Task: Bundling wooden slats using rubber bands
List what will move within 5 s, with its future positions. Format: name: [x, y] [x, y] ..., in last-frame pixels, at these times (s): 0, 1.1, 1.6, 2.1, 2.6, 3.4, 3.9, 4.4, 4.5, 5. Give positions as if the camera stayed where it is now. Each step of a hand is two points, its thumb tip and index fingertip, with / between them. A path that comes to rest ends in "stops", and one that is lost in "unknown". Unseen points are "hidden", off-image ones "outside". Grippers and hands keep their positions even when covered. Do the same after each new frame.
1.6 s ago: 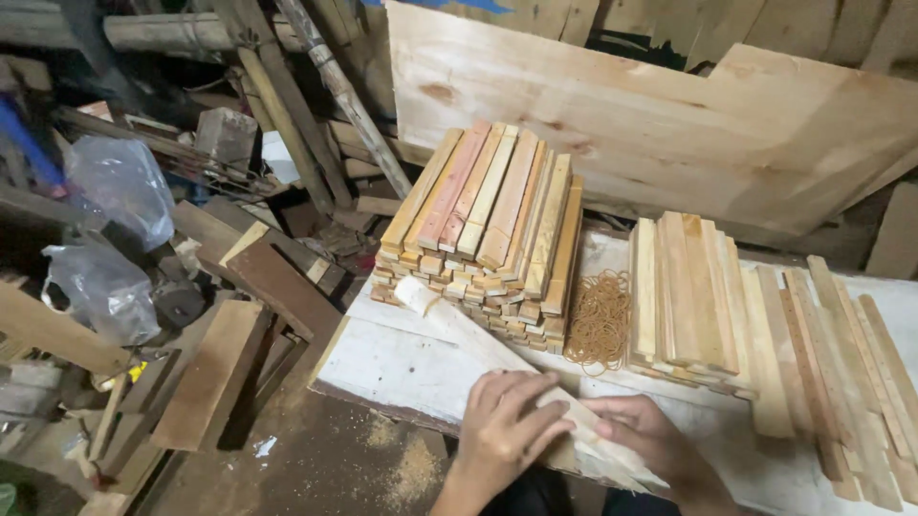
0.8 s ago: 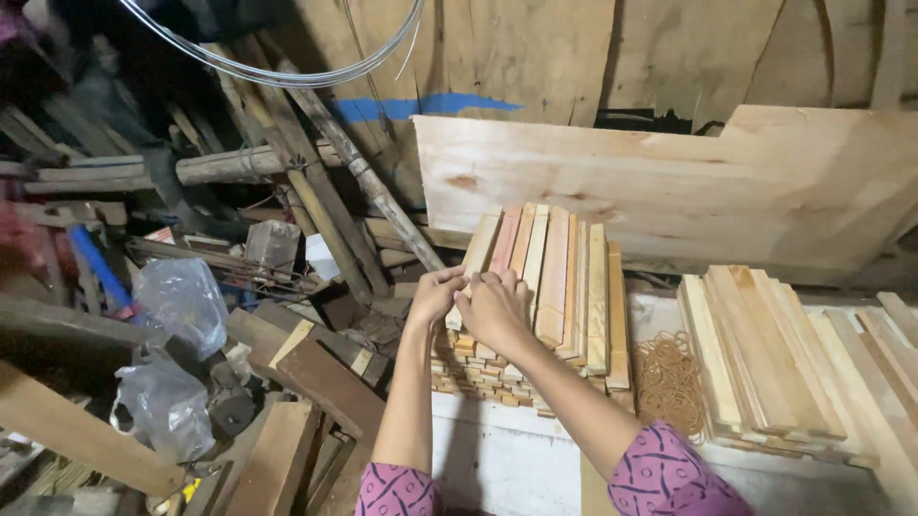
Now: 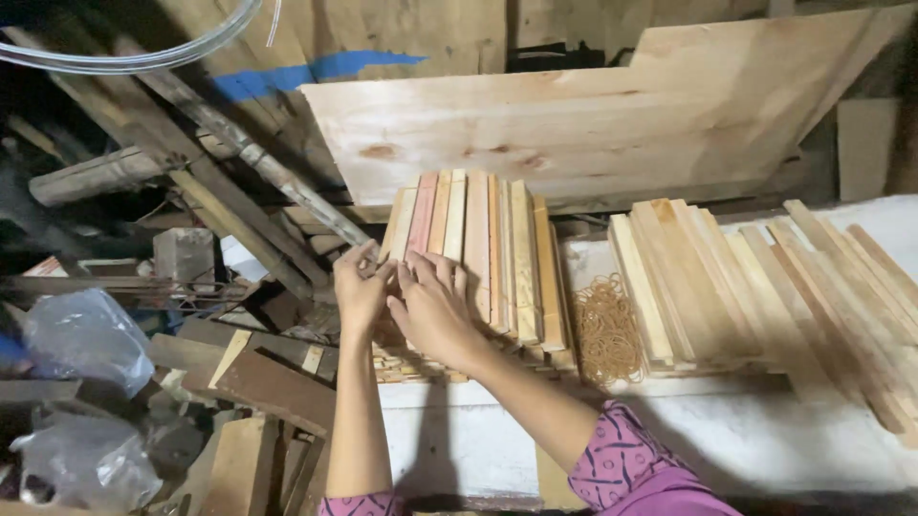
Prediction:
pinkish wooden slat bundle: [818, 312] [818, 312] [852, 315] [856, 318] [843, 320] [841, 370] [679, 419] [638, 426] [636, 427] [616, 425]
left hand: [392, 268]/[376, 246] [895, 425]/[880, 399] [915, 418]/[871, 393] [883, 418]/[855, 387] [866, 411]/[843, 383] [819, 453]/[807, 432] [573, 431]/[556, 416] [542, 429]/[526, 420] [541, 431]/[526, 421] [518, 434]/[504, 429]
right hand: [392, 305]/[400, 271] [903, 391]/outside outside [912, 375]/outside outside [868, 408]/[872, 380] [792, 430]/[801, 397] [742, 445]/[751, 419] [744, 450]/[751, 419] [722, 436]/[723, 408]

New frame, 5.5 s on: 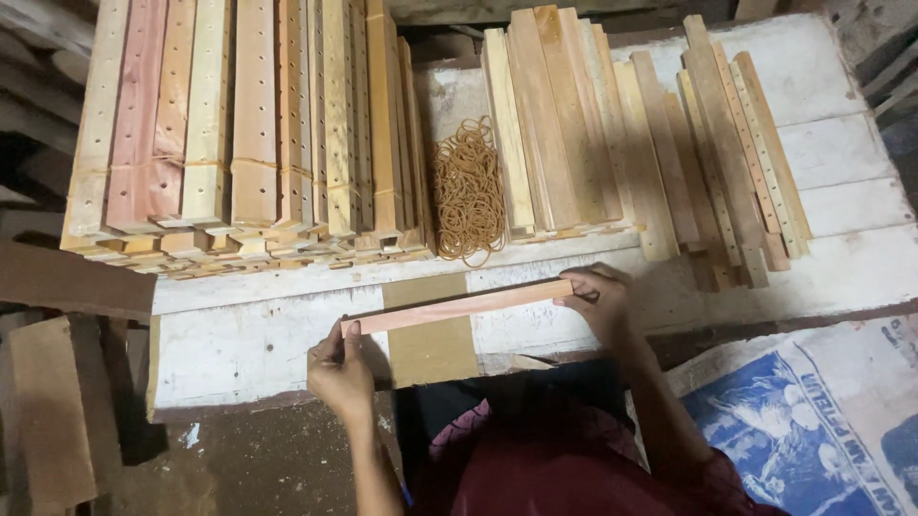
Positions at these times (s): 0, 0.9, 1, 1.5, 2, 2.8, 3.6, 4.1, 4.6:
pinkish wooden slat bundle: [458, 308] [456, 306] [456, 307] [440, 311] [416, 326] [455, 303] [457, 307] [456, 304] [452, 314]
tan rubber band: hidden hidden hidden hidden [478, 296] [576, 294] [538, 296] [539, 292] [543, 299]
left hand: [355, 327]/[339, 326] [352, 328]/[343, 327] [351, 328]/[342, 327] [340, 335]/[312, 334] [465, 313]/[449, 279] [565, 308]/[554, 278] [531, 307]/[522, 283] [537, 297]/[525, 272] [543, 317]/[532, 292]
right hand: [558, 301]/[562, 273] [561, 299]/[559, 276] [562, 299]/[560, 276] [506, 280]/[503, 267] [491, 290]/[490, 285] [585, 317]/[601, 314] [524, 317]/[530, 281] [600, 307]/[589, 294] [555, 286]/[552, 269]

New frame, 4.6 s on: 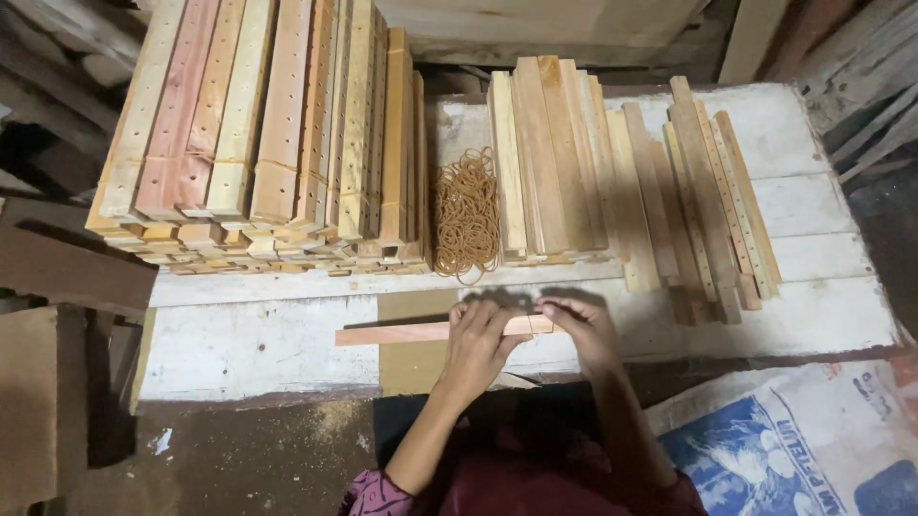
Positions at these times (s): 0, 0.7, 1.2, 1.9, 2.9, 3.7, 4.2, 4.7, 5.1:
pinkish wooden slat bundle: [445, 331] [450, 334] [445, 333] [449, 341] [469, 329] [464, 327] [456, 329] [473, 327] [448, 332]
tan rubber band: [531, 324] [534, 330] [528, 329] [524, 339] [391, 348] [379, 345] stops
left hand: [530, 339]/[521, 314] [519, 340]/[518, 318] [517, 345]/[510, 326] [424, 358]/[429, 368] [495, 332]/[499, 311] [399, 353]/[391, 333] [395, 357]/[385, 334] [422, 347]/[409, 327] [464, 317]/[456, 300]
right hand: [543, 313]/[541, 298] [532, 343]/[521, 315] [526, 344]/[512, 316] [452, 355]/[437, 332] [586, 308]/[580, 293] [563, 310]/[555, 295] [535, 304]/[531, 289] [465, 258]/[464, 253] [465, 253]/[464, 248]

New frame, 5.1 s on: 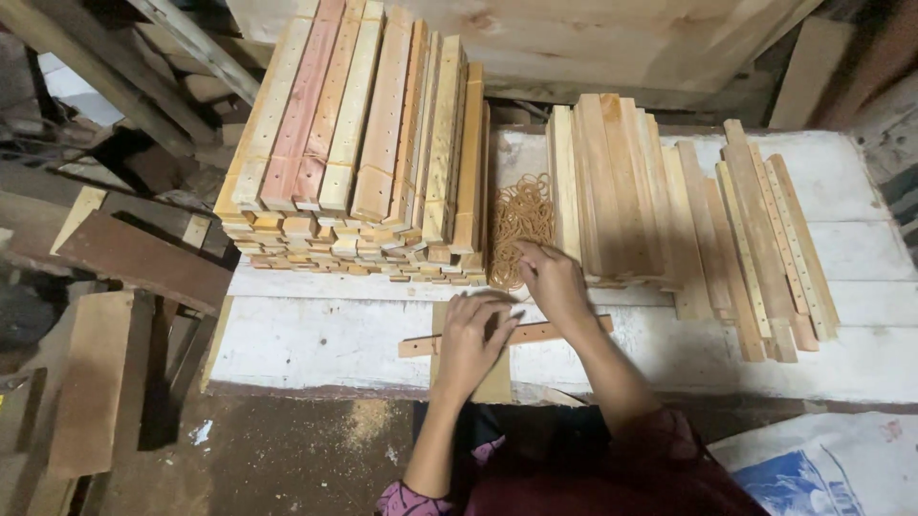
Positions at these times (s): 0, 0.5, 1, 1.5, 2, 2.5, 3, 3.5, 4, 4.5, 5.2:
pinkish wooden slat bundle: [505, 335] [499, 333] [513, 328] [508, 331] [515, 325] [518, 319] [522, 329] [519, 347] stops
tan rubber band: [435, 345] [437, 340] [443, 336] [438, 336] [440, 333] [441, 326] [443, 337] [440, 344] stops
tan rubber band: [518, 259] [560, 304] [611, 312] [594, 320] [576, 339] [598, 329] [593, 322] [597, 348] [593, 349] [583, 347] [580, 351]
left hand: [520, 323]/[513, 307] [557, 310]/[559, 302] [603, 328]/[599, 316] [574, 338]/[563, 316] [584, 331]/[581, 305] [588, 322]/[583, 297] [589, 336]/[593, 307] [593, 364]/[595, 337] [587, 364]/[577, 341] [578, 364]/[575, 345] [572, 364]/[571, 348]
right hand: [520, 265]/[520, 260] [568, 301]/[576, 287] [625, 321]/[631, 314] [606, 333]/[618, 305] [566, 355]/[569, 339] [652, 356]/[626, 330] [620, 372]/[581, 347] [621, 342]/[603, 316] [603, 359]/[598, 331] [591, 367]/[582, 340] [588, 365]/[582, 339]

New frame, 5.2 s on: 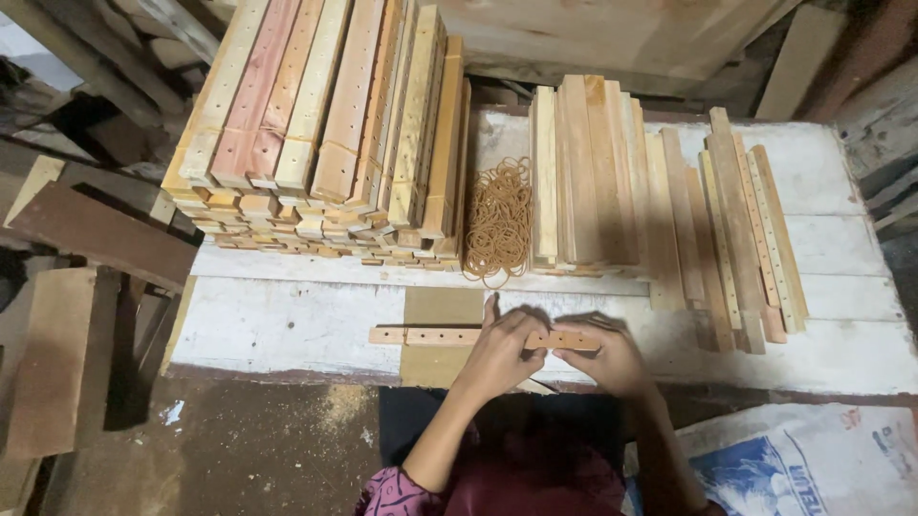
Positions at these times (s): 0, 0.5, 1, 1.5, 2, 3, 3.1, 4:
pinkish wooden slat bundle: [485, 338] [481, 333] [478, 335] [471, 340] [452, 347] [373, 74] [391, 71] [371, 109]
tan rubber band: [404, 335] [404, 330] [404, 334] [390, 333] [349, 335] hidden hidden hidden
left hand: [542, 353]/[541, 337] [539, 349]/[538, 338] [534, 350]/[542, 325] [516, 380]/[525, 360] [498, 416]/[502, 411] [360, 131]/[384, 123] [364, 129]/[383, 122] [718, 343]/[751, 327]
right hand: [558, 354]/[553, 328] [562, 351]/[555, 326] [553, 352]/[543, 327] [536, 378]/[540, 364] [523, 421]/[512, 372] [369, 150]/[389, 115] [370, 165]/[392, 115] [742, 355]/[751, 346]

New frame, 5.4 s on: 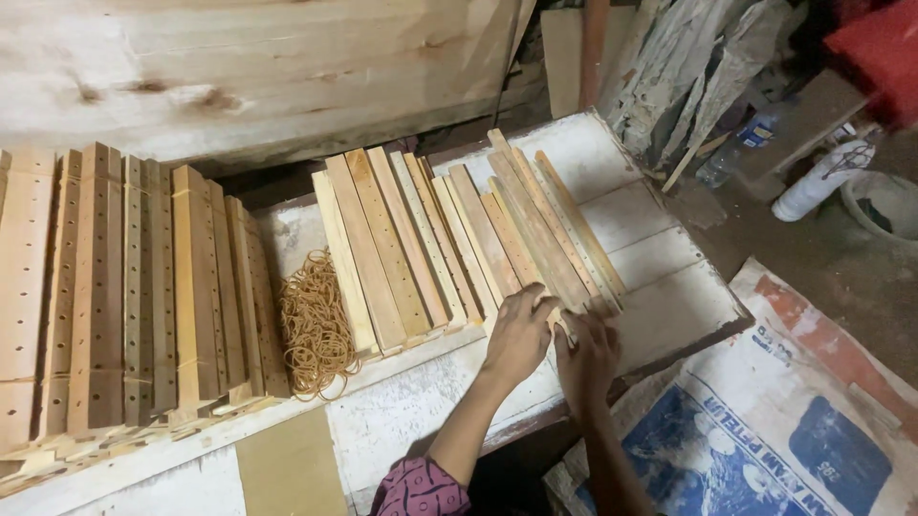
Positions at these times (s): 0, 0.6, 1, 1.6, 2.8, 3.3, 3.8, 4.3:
yellowish drilled wooden slats: [519, 258] [526, 265] [529, 269] [532, 274] [502, 385] [324, 477] [286, 484] [293, 475]
left hand: [549, 330]/[555, 304] [548, 328]/[540, 299] [550, 329]/[534, 298] [555, 357]/[545, 336] [483, 479]/[483, 437] outside/[197, 512] outside outside
right hand: [552, 328]/[562, 316] [558, 324]/[565, 313] [569, 320]/[573, 312] [585, 357]/[588, 349] [529, 377]/[524, 351] [445, 428]/[457, 387] [405, 437]/[414, 404] [413, 434]/[413, 402]

